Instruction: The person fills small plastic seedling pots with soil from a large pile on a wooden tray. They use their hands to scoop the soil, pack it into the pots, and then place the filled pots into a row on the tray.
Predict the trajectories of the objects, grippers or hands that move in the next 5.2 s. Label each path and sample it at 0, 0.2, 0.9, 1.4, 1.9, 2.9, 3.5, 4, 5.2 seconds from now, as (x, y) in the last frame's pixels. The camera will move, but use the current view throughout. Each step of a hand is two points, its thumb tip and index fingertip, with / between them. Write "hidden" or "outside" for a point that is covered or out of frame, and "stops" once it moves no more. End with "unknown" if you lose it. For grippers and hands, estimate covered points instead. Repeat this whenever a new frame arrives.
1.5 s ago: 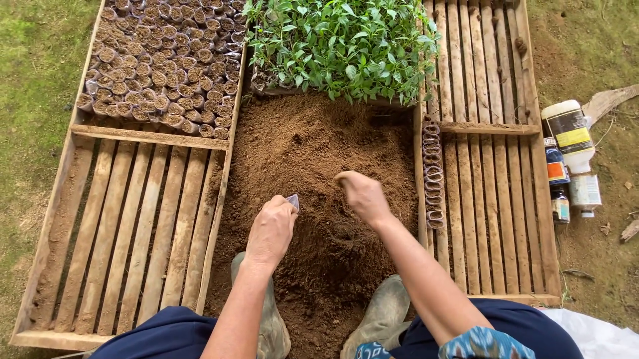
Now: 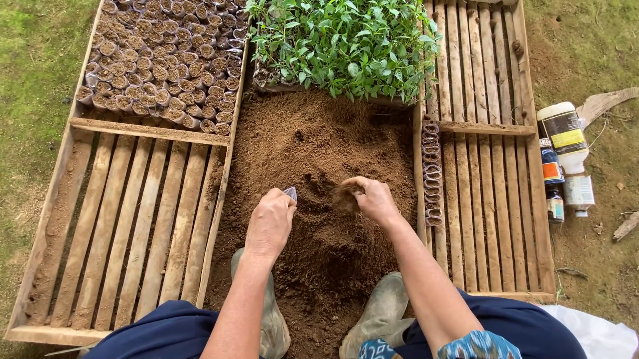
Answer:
small clear plastic seedling pot: (291, 195) (292, 196) (288, 198) (282, 194) (283, 198) (279, 203) (303, 207) (318, 210) (322, 209)
left hand: (295, 208)/(295, 208) (294, 208)/(295, 208) (292, 210)/(293, 209) (285, 206)/(287, 206) (287, 209)/(287, 208) (283, 211)/(284, 210) (305, 220)/(305, 219) (315, 220)/(319, 220) (320, 218)/(322, 219)
right hand: (351, 195)/(343, 187) (355, 205)/(350, 200) (330, 217)/(327, 213) (308, 207)/(301, 207) (337, 212)/(334, 216) (323, 225)/(315, 211) (360, 186)/(351, 184) (365, 206)/(369, 195) (337, 201)/(331, 195)

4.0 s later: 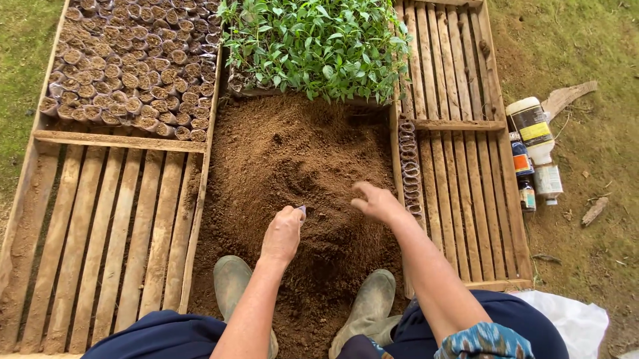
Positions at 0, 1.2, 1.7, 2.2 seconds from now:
right hand: (347, 206)/(350, 195) (318, 203)/(312, 197) (326, 214)/(308, 199) (326, 218)/(308, 202)

